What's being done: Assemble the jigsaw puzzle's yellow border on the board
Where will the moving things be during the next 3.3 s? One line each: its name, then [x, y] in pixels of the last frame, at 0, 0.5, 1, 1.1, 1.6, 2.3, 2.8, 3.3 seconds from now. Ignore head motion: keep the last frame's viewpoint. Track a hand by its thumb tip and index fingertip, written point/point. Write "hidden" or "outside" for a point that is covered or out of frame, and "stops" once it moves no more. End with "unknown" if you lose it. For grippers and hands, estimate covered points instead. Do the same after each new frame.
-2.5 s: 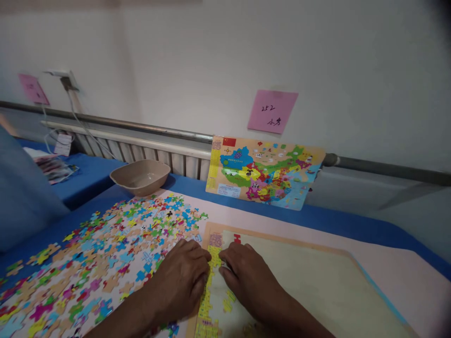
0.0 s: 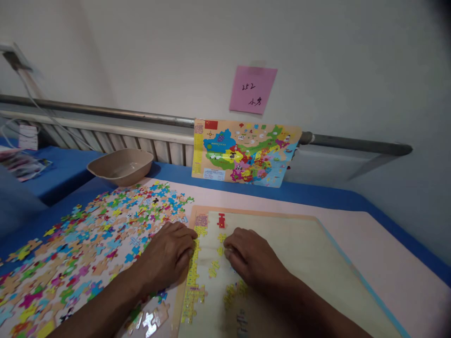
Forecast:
right hand: [227, 252]/[225, 253] [215, 276]/[218, 263] [216, 274]/[215, 264] [216, 273]/[214, 264] [239, 252]/[236, 255] [262, 280]/[261, 282] [253, 287]/[247, 285] [247, 288]/[248, 280]

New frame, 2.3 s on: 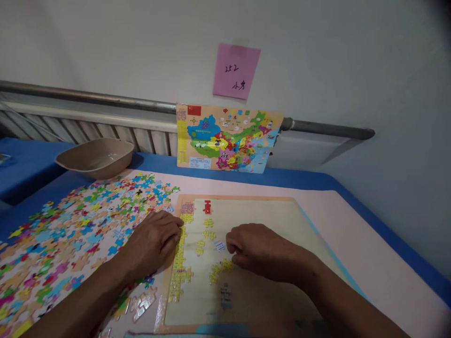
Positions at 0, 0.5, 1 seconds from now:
right hand: [244, 256]/[242, 257] [236, 263]/[230, 261] [231, 265]/[231, 258]

